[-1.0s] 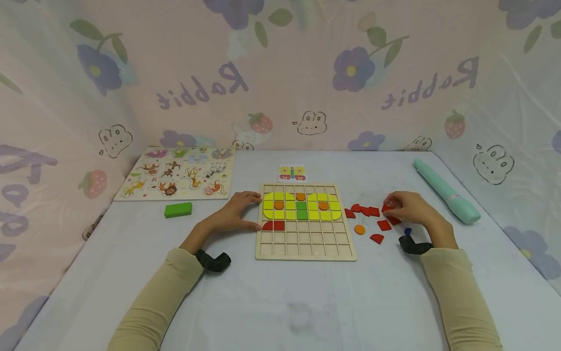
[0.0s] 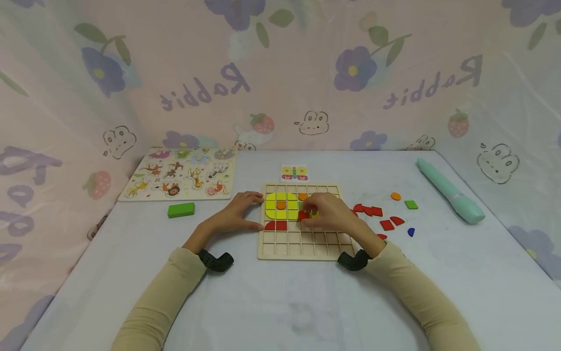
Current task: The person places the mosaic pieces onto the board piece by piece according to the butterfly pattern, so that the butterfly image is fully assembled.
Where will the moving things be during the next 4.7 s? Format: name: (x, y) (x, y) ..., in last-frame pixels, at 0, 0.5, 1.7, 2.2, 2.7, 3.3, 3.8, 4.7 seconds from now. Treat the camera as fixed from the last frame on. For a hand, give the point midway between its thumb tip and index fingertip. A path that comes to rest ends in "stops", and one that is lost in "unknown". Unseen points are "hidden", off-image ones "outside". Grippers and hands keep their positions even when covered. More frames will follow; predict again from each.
red square tile: (303, 215) (293, 223) stops
green square tile: (411, 205) (411, 205) (411, 205) (411, 205) (411, 204) (410, 204) (404, 202) (307, 223)
right hand: (305, 220) (294, 227) (327, 212) (360, 208) (385, 201) (413, 203) (410, 205) (310, 225)

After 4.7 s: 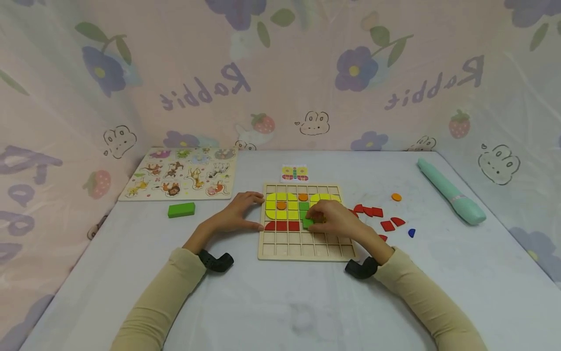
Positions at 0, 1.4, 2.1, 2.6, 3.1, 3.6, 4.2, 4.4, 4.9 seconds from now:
red square tile: (378, 212) (378, 212) (376, 207) (336, 212) (322, 223) (318, 226) stops
right hand: (310, 226) (370, 206) (378, 209) (338, 216) (323, 226) (319, 228) (361, 211) (380, 216) (389, 226)

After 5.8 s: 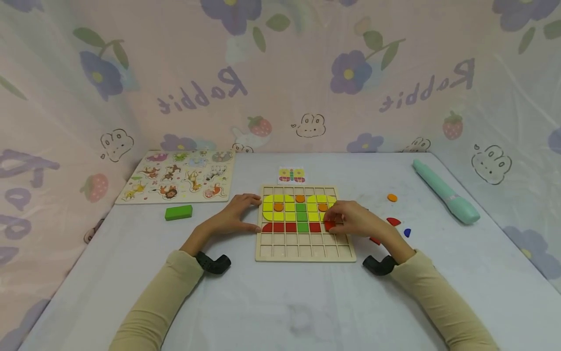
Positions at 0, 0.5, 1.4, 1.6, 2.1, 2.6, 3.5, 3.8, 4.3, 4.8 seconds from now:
red quarter-circle tile: hidden hidden hidden hidden (364, 213) (365, 213) (361, 209) (344, 223) stops
right hand: (330, 228) (332, 229) (342, 215) (358, 206) (366, 213) (369, 215) (361, 215) (346, 224) stops

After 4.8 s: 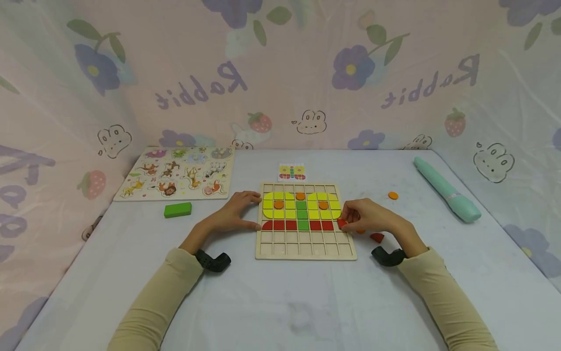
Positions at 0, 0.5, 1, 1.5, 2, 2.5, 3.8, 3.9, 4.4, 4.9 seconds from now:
red quarter-circle tile: hidden hidden hidden (355, 208) (360, 212) (362, 211) (360, 220) (359, 220) (359, 217) (345, 227)
right hand: (347, 227) (344, 228) (356, 218) (358, 213) (363, 211) (364, 214) (362, 216) (362, 218) (363, 219) (347, 229)

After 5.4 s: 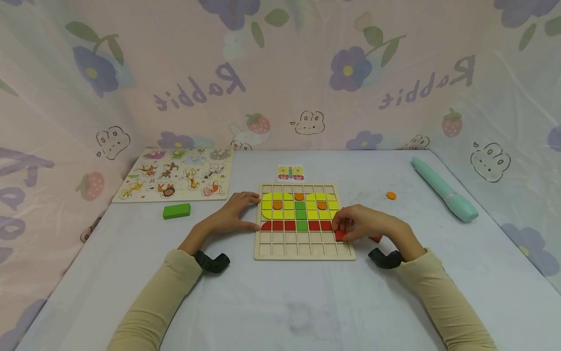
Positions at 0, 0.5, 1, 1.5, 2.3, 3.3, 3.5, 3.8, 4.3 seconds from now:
orange round tile: (391, 195) (391, 195) (391, 195) (391, 195) (386, 199) (383, 201) (383, 202) (380, 205) (344, 222)
right hand: (341, 238) (344, 237) (343, 236) (358, 212) (386, 201) (383, 204) (384, 205) (381, 208) (346, 224)

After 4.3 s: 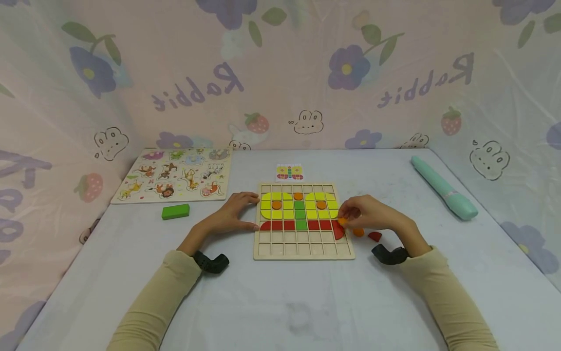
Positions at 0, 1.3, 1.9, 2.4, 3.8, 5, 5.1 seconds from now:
orange round tile: (343, 221) (328, 233) stops
right hand: (345, 223) (329, 238) (328, 237) (329, 236) (356, 232) (397, 224) (395, 222)

